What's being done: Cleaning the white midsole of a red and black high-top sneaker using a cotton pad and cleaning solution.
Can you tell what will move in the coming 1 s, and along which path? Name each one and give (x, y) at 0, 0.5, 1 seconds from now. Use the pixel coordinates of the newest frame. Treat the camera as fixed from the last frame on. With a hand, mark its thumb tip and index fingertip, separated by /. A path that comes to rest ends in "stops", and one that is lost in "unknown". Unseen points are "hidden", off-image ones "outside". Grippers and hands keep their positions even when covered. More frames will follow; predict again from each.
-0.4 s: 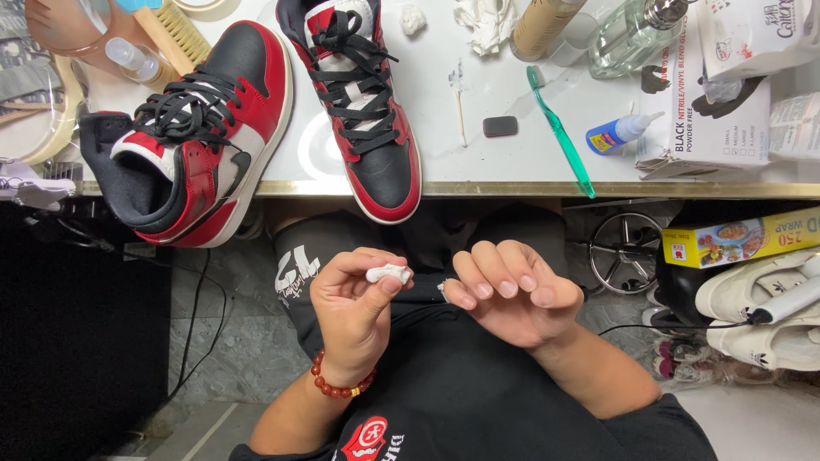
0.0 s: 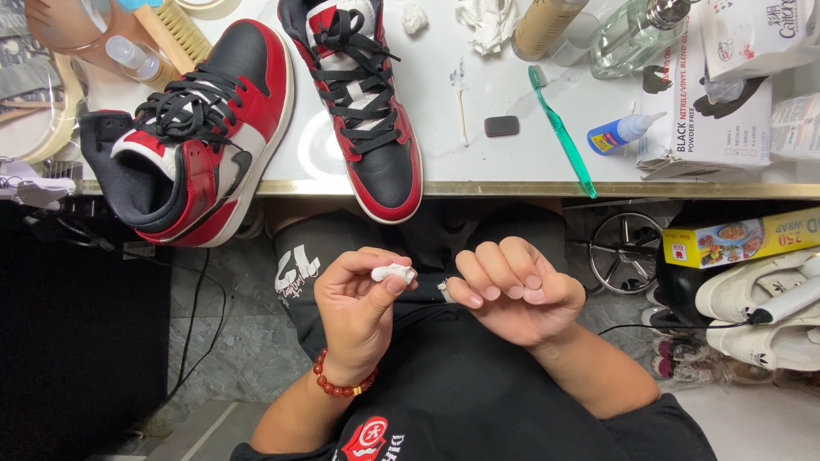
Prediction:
folded white cotton pad: (393, 274) (386, 272) (355, 241)
left hand: (398, 280)/(390, 265) (391, 277)/(382, 261) (359, 248)/(345, 228)
right hand: (532, 296)/(540, 287) (520, 291)/(536, 281) (495, 285)/(499, 280)

